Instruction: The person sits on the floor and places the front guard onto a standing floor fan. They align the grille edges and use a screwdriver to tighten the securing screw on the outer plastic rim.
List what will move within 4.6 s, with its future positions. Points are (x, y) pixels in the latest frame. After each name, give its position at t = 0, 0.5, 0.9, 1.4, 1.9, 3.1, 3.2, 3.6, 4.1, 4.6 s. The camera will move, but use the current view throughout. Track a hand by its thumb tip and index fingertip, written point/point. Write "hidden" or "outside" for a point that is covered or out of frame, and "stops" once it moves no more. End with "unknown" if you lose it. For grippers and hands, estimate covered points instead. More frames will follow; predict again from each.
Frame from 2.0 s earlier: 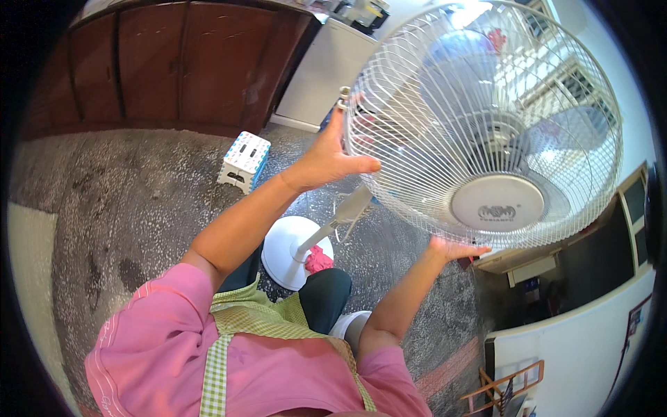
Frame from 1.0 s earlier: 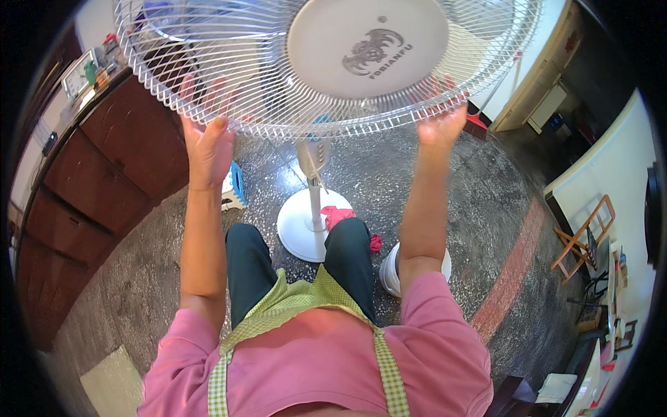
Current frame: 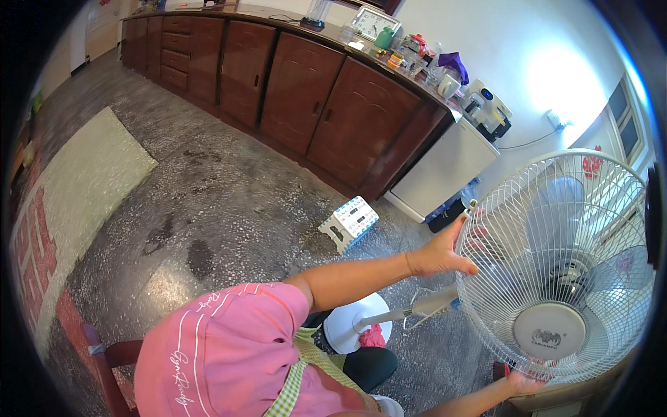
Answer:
white wire fan guard: (558, 271) (557, 269) (556, 271) (557, 274) (551, 284) stops
yellow and black screwdriver: hidden hidden hidden hidden hidden hidden hidden hidden (389, 38) (343, 135)
left hand: (474, 273)/(481, 215) (470, 273)/(478, 219) (470, 279)/(479, 227) (455, 277)/(464, 230) (421, 252)/(422, 227) (331, 210)/(329, 211) (327, 206)/(325, 208) (323, 199)/(322, 202) (324, 195)/(324, 196) (314, 190)/(319, 194)
right hand: (553, 372)/(557, 359) (542, 371)/(545, 356) (538, 369)/(540, 352) (538, 370)/(536, 350) (523, 384)/(522, 356) (363, 53)/(366, 52) (369, 44)/(370, 43) (383, 49)/(391, 48) (392, 43)/(396, 45) (350, 147)/(346, 145)

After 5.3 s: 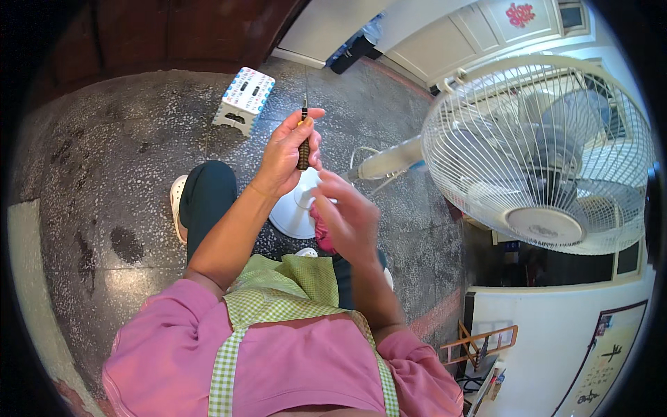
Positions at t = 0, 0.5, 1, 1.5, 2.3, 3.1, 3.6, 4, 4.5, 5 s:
yellow and black screwdriver: (304, 130) (377, 119) (414, 101) (423, 96) (430, 101) (426, 98) stops
left hand: (309, 121)/(322, 114) (380, 108)/(391, 96) (412, 106)/(425, 88) (427, 109)/(437, 89) (435, 107)/(440, 88) (430, 104)/(433, 90) (426, 102)/(427, 92) (423, 102)/(421, 92) (419, 97)/(418, 94) (415, 93)/(419, 90)
right hand: (327, 197)/(325, 184) (632, 263)/(634, 263) (572, 253)/(566, 223) (568, 246)/(568, 219) (569, 243)/(572, 218) unknown

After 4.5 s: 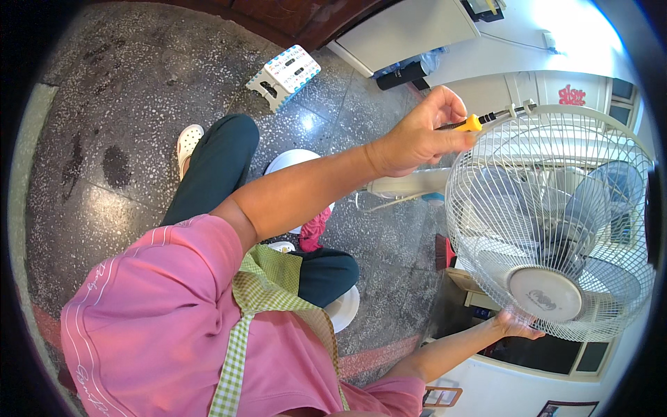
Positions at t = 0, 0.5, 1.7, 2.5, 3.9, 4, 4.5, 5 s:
left hand: (469, 125)/(468, 122) (466, 119)/(470, 119) (471, 117)/(479, 116) (472, 120)/(474, 118) (473, 116)/(478, 116) (475, 116)/(480, 115) (476, 121)/(480, 119) (475, 115)/(477, 115)

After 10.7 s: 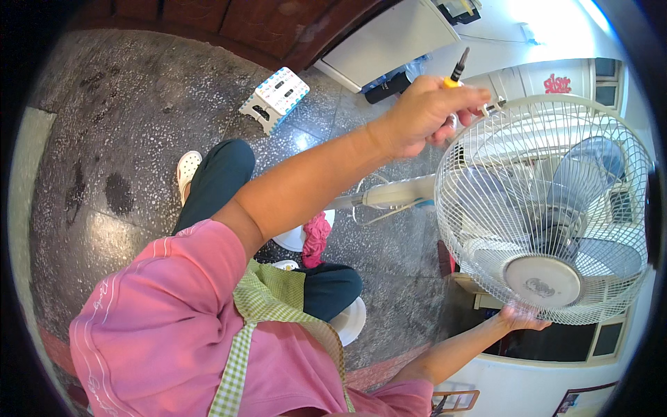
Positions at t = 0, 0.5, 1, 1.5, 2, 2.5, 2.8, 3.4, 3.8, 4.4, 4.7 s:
yellow and black screwdriver: (450, 83) (464, 72) (444, 83) (435, 104) (451, 129) (454, 126) (454, 123) (451, 124) (452, 126) stops
left hand: (482, 100)/(483, 111) (489, 96)/(479, 110) (471, 114)/(475, 105) (437, 102)/(454, 104) (452, 145)/(461, 119) (455, 140)/(466, 116) (453, 135)/(462, 113) (446, 126)/(452, 123) (450, 124)/(455, 119) (454, 127)/(462, 123) (455, 129)/(460, 124)

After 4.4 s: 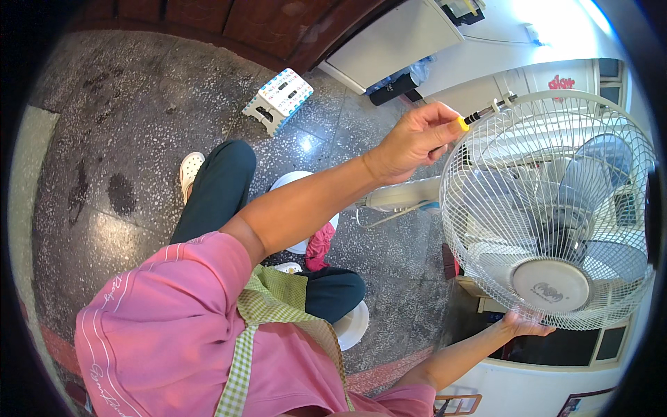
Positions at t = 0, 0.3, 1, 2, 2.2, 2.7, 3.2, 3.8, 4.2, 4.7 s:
white wire fan guard: (547, 216) (547, 216) hidden (547, 217) (547, 214) (545, 211) (543, 209) (535, 215) (517, 212) (509, 207)
yellow and black screwdriver: (462, 123) (462, 124) (460, 123) (463, 125) (456, 122) (457, 123) (437, 122) (423, 143) (412, 149) (409, 152)
left hand: (459, 127)/(467, 123) (459, 128)/(465, 123) (455, 124)/(459, 121) (462, 120)/(468, 118) (462, 124)/(457, 119) (465, 125)/(465, 118) (456, 142)/(457, 129) (435, 165)/(440, 156) (420, 173)/(430, 163) (423, 172)/(428, 160)

